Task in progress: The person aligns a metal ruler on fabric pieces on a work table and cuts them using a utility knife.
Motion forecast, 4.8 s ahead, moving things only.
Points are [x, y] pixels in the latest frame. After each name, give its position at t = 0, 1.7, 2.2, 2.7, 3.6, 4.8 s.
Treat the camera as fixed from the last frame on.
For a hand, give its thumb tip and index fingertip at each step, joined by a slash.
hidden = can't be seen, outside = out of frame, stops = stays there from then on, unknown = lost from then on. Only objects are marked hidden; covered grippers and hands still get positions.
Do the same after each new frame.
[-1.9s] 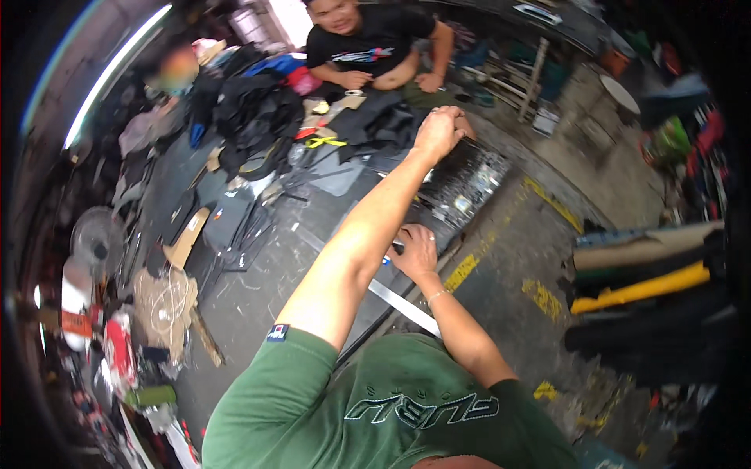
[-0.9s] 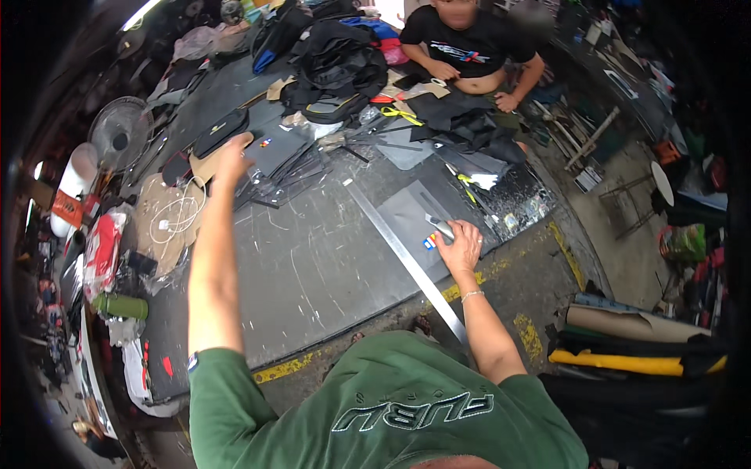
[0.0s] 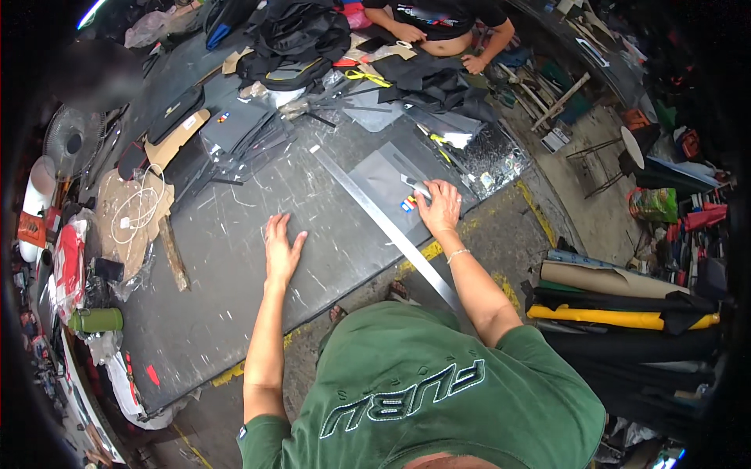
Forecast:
right hand: [422, 195]/[430, 185] [542, 159]/[525, 137] [577, 213]/[552, 157] [640, 304]/[662, 202] [435, 192]/[443, 177] [425, 188]/[444, 176]

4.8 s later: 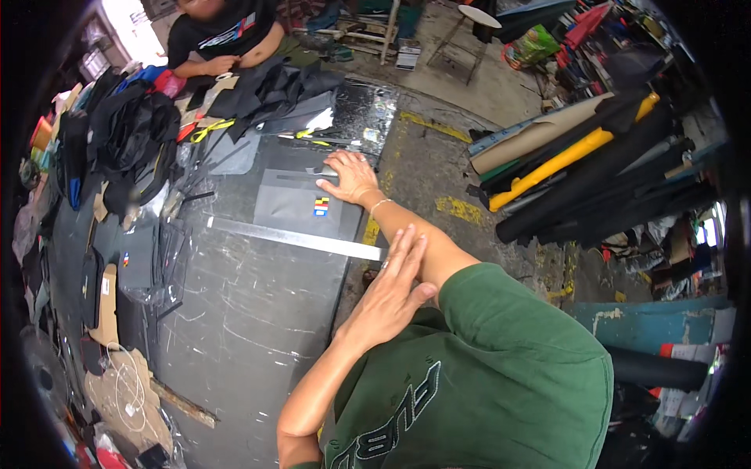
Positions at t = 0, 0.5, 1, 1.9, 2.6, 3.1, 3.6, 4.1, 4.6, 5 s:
gray utility knife: [334, 176] [334, 176] [334, 176] [331, 190] [377, 225] [367, 239] [366, 238] [361, 236] stops
left hand: [437, 287]/[425, 235] [422, 308]/[425, 267] [376, 266]/[374, 245] [300, 244]/[260, 238] stops
right hand: [322, 184]/[330, 162] [332, 175]/[331, 160] [331, 179]/[330, 163] [336, 183]/[335, 173] [373, 235]/[385, 232] [368, 252]/[373, 249] [366, 252]/[372, 254] [363, 250]/[367, 251] stops

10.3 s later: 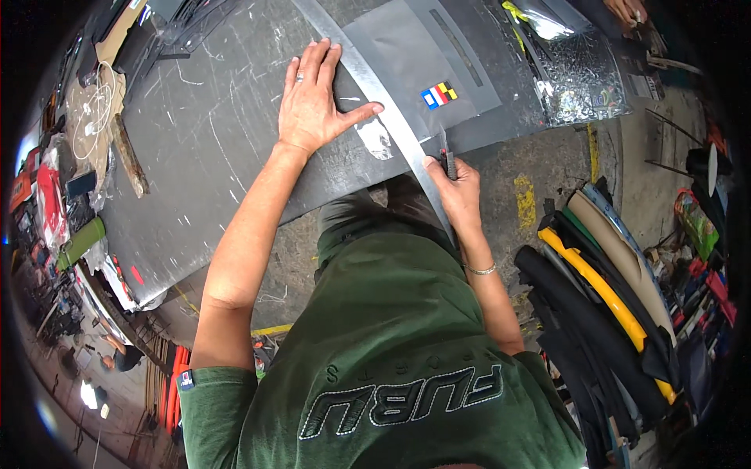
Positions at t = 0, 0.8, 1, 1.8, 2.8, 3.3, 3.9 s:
long metal ruler: [395, 123] [396, 123] [395, 123] [395, 120] [398, 117] [412, 123] [391, 119]
gray utility knife: [449, 162] [450, 163] [450, 163] [445, 149] [485, 156] [489, 246] [513, 214]
right hand: [431, 159]/[440, 177] [432, 161]/[435, 171] [432, 159]/[441, 178] [430, 155]/[432, 163] [470, 153]/[467, 159] [483, 244]/[480, 253] [505, 214]/[504, 220]

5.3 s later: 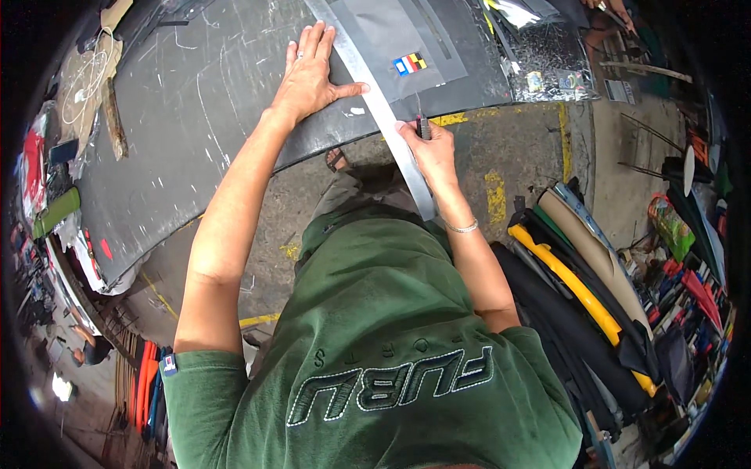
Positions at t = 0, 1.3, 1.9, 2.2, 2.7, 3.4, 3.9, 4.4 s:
gray utility knife: [422, 124] [422, 130] [363, 35] [364, 39] [364, 40] [360, 38] [366, 49] [392, 92]
right hand: [401, 125]/[407, 132] [405, 128]/[416, 132] [379, 54]/[378, 25] [373, 51]/[365, 24] [375, 51]/[365, 27] [371, 47]/[360, 24] [381, 61]/[370, 36] [407, 109]/[396, 75]

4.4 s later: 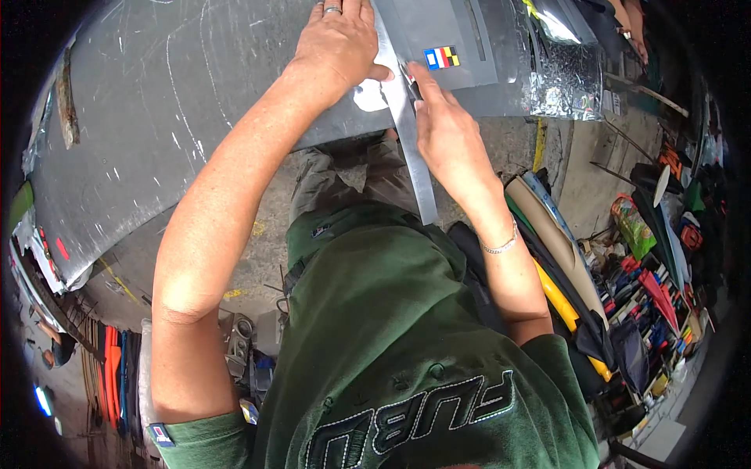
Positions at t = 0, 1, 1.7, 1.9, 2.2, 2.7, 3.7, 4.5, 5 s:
long metal ruler: [395, 89] [392, 87] [380, 89] [386, 88] [394, 88] [390, 89] [378, 74] [379, 67] [392, 48]
gray utility knife: [413, 83] [547, 106] [390, 53] [400, 55] [412, 56] [399, 56] hidden hidden hidden
left hand: [387, 74]/outside [386, 73]/outside [374, 64]/outside [371, 68]/outside [378, 67]/outside [377, 73]/outside [373, 70]/outside [372, 74]/outside [351, 71]/[324, 28]
right hand: [427, 107]/[422, 65] [566, 117]/[504, 69] outside outside outside outside unknown

